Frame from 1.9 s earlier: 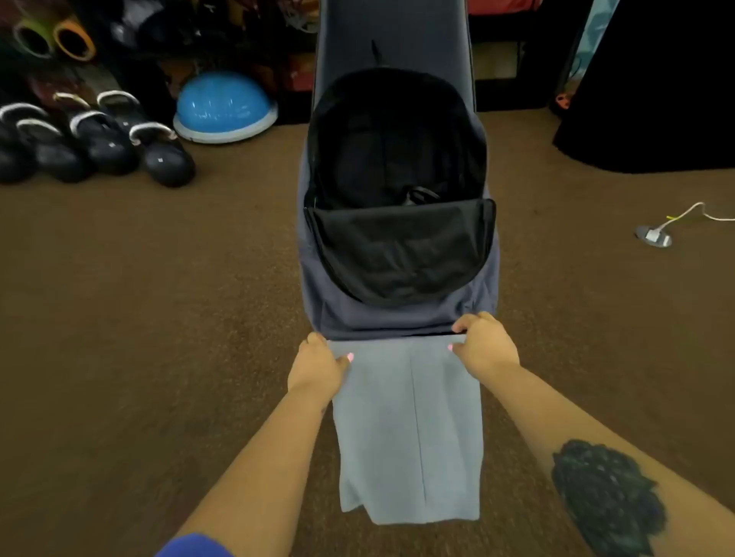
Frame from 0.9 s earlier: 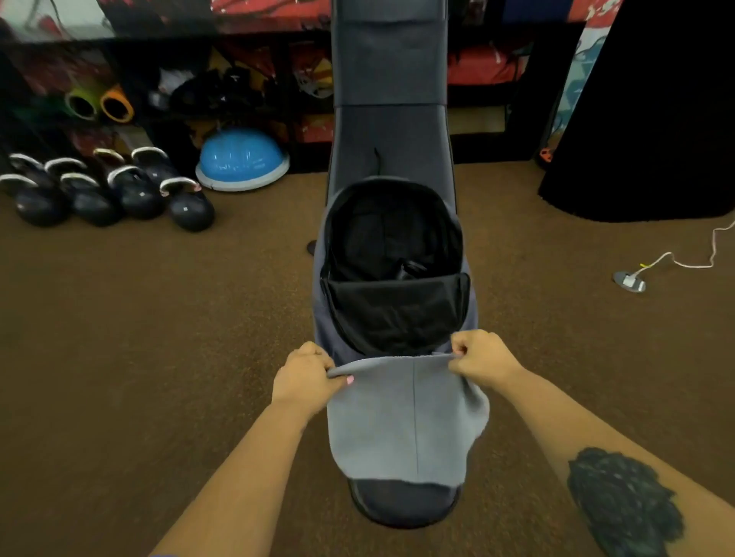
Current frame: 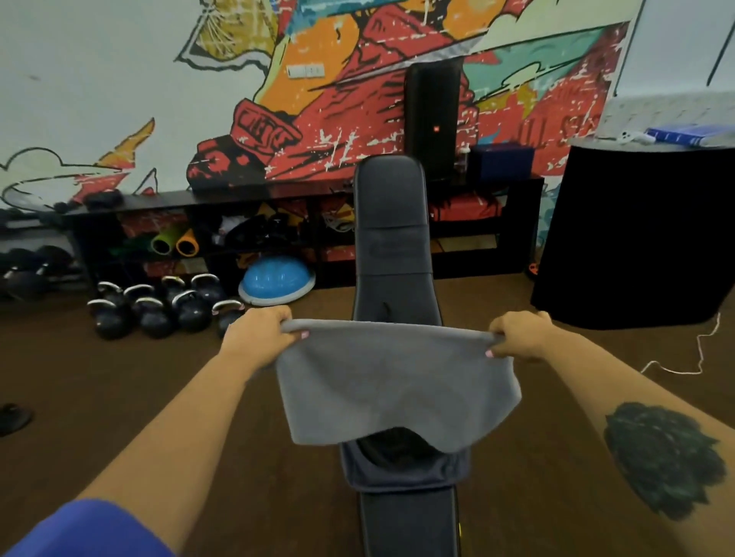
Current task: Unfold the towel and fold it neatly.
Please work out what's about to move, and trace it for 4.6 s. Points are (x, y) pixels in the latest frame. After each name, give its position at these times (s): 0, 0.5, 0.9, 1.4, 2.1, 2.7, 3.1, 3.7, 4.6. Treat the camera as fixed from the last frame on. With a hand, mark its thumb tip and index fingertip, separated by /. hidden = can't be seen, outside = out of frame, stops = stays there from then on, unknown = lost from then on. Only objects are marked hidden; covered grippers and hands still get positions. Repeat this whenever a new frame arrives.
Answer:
gray towel: (396, 381) (410, 372) (411, 427) (389, 395) (389, 389) (381, 375) (391, 345) (382, 313) (358, 372)
left hand: (307, 330)/(284, 335) (302, 358)/(286, 360) (323, 322)/(332, 315) (257, 346)/(285, 355) (260, 339)/(286, 329) (358, 313)/(372, 323) (369, 331)/(370, 338) (330, 266)/(337, 272) (396, 290)/(386, 279)
right hand: (484, 347)/(497, 344) (508, 298)/(541, 311) (472, 306)/(499, 318) (500, 310)/(495, 308) (477, 293)/(469, 285) (386, 316)/(387, 312) (397, 275)/(392, 270) (450, 284)/(449, 282) (377, 303)/(373, 262)

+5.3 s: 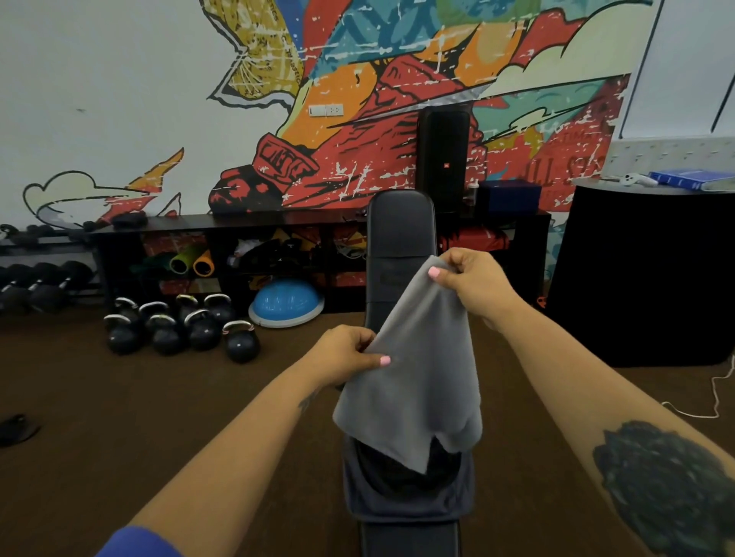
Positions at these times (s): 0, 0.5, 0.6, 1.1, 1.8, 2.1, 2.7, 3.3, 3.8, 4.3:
gray towel: (416, 373) (402, 356) (395, 364) (383, 343) (406, 370) (423, 390) (406, 408) (401, 400) (411, 410) (416, 396)
left hand: (394, 358)/(381, 362) (397, 286)/(398, 293) (397, 285)/(394, 288) (380, 265)/(386, 265) (319, 326)/(321, 328) (352, 401)/(349, 386) (413, 318)/(416, 320) (417, 320)/(421, 315) (421, 328)/(424, 313) (416, 365)/(409, 344)
right hand: (428, 269)/(428, 274) (408, 291)/(412, 284) (411, 323)/(414, 307) (415, 364)/(424, 357) (453, 324)/(463, 298) (434, 319)/(436, 290) (420, 336)/(436, 325) (403, 333)/(419, 320) (403, 330)/(420, 314) (417, 305)/(432, 308)

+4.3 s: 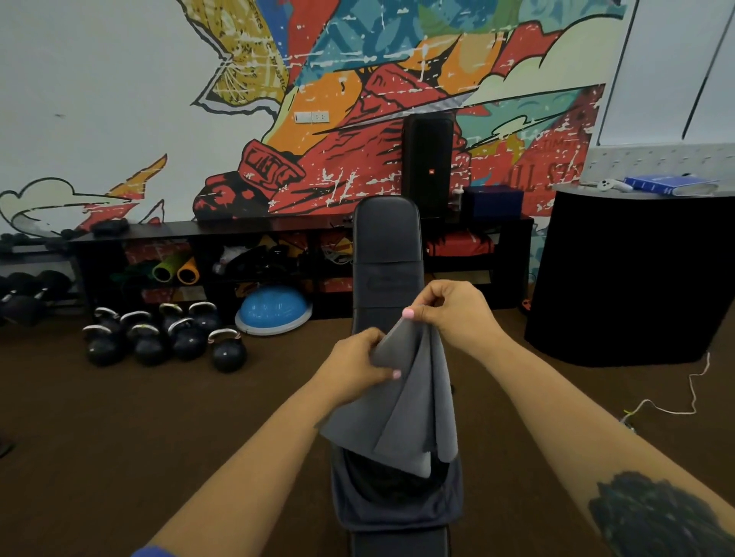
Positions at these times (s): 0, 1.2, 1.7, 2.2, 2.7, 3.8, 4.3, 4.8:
gray towel: (400, 402) (399, 432) (409, 546) (402, 556) outside outside outside outside
left hand: (400, 371)/(392, 350) (332, 385)/(335, 383) (349, 518)/(349, 516) outside outside outside outside outside
right hand: (399, 312)/(414, 314) (469, 366)/(479, 374) (467, 501)/(474, 509) outside outside outside outside (429, 555)/outside

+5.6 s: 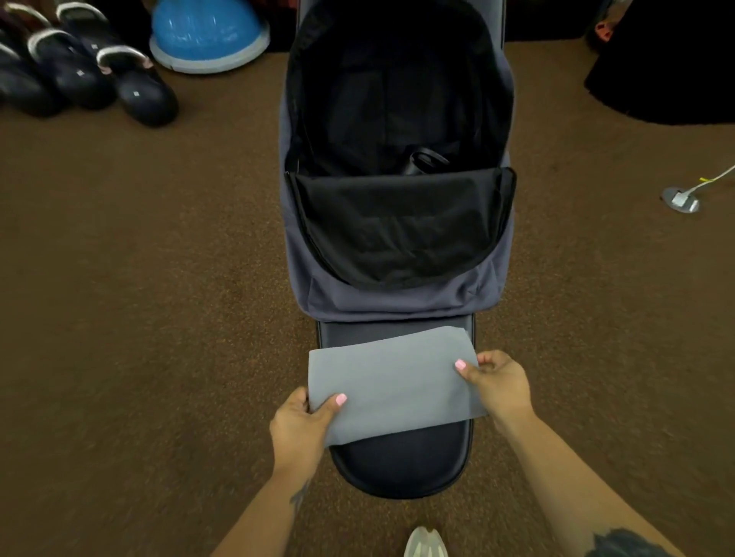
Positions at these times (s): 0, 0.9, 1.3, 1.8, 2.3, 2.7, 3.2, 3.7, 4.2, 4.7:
gray towel: (393, 385) (393, 391) (392, 395) (381, 404) (396, 409) (395, 433) (400, 404) (405, 391) stops
left hand: (339, 393)/(330, 394) (311, 393)/(285, 385) (315, 398)/(318, 408) (329, 457)/(333, 470) (369, 480)/(375, 474) (341, 492)/(344, 408) (375, 440)/(366, 405) (377, 398)/(364, 360) (374, 382)/(364, 347) (413, 407)/(412, 363)
right hand: (455, 359)/(469, 364) (472, 377)/(489, 360) (393, 404)/(398, 363) (380, 435)/(377, 397) (388, 497)/(370, 434) (411, 508)/(384, 455) (412, 417)/(412, 403) (429, 364)/(428, 383) (440, 363)/(451, 379) (421, 397)/(420, 353)

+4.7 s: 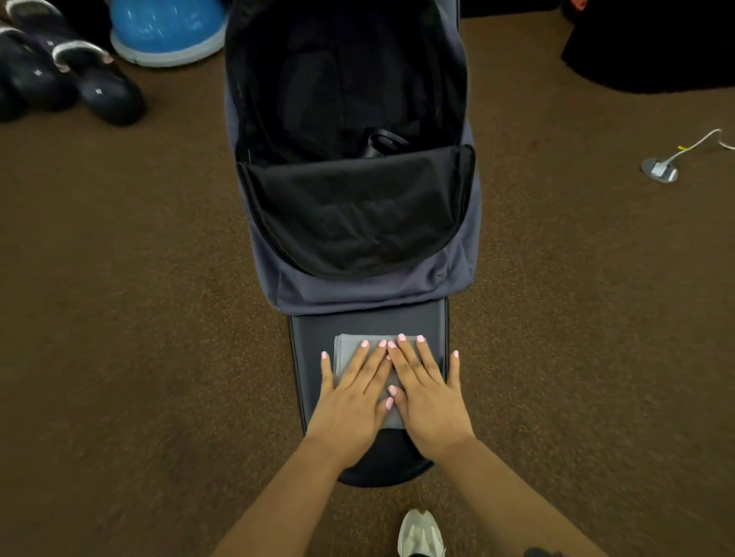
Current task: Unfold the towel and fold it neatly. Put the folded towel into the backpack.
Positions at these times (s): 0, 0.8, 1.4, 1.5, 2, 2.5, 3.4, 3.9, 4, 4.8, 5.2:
gray towel: (382, 379) (387, 400) (411, 347) (418, 321) (406, 73) (368, 25) (355, 41) (332, 130) (328, 150) (324, 185) (310, 170)
black bottle: (385, 144) (385, 144) (385, 144) (385, 144) (376, 143) (367, 142) (378, 159) (376, 184) (377, 187) (372, 185) (369, 184)
left hand: (387, 396)/(385, 352) (372, 384)/(351, 376) (419, 333)/(408, 312) (415, 290)/(411, 274) (325, 85)/(339, 81) (346, 114)/(336, 107) (404, 150)/(371, 132) (391, 179)/(366, 138) (389, 182)/(365, 139) (374, 186)/(359, 141) (369, 188)/(353, 141)
right hand: (394, 385)/(392, 340) (388, 382)/(392, 348) (420, 359)/(411, 324) (426, 326)/(412, 290) (424, 93)/(434, 84) (396, 28)/(399, 35) (380, 41)/(376, 37) (353, 114)/(353, 121) (348, 138)/(348, 145) (333, 168)/(340, 181) (310, 170)/(320, 167)

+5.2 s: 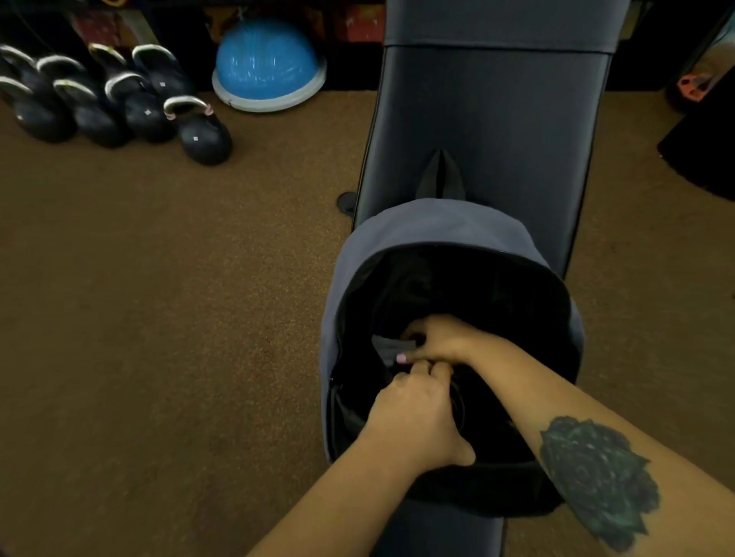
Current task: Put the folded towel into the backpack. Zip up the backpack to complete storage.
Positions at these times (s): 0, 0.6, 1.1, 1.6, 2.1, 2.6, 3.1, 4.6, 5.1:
blue-gray backpack: (450, 358) (450, 358) (450, 358) (450, 358) (450, 358) (450, 358) (450, 358) (447, 341) (445, 342)
black bottle: (455, 404) (423, 363) (417, 358) (417, 360) (416, 357) (415, 354) (413, 355) (401, 351) (401, 351)
patterned pouch with brown trim: hidden (483, 409) (456, 411) (455, 406) (467, 368) (460, 363) (459, 363) (466, 369) (466, 369)
left hand: (461, 447)/(448, 366) (438, 377)/(425, 311) (434, 356)/(416, 312) (429, 355)/(419, 317) (427, 355)/(419, 314) (425, 363)/(413, 321) (424, 359)/(409, 318) (332, 356)/(327, 361) (317, 349)/(320, 366)
right hand: (395, 360)/(402, 338) (466, 338)/(457, 330) (477, 413)/(464, 376) (474, 403)/(459, 392) (491, 354)/(476, 348) (481, 351)/(473, 341) (464, 355)/(466, 350) (340, 374)/(344, 356) (339, 375)/(313, 362)

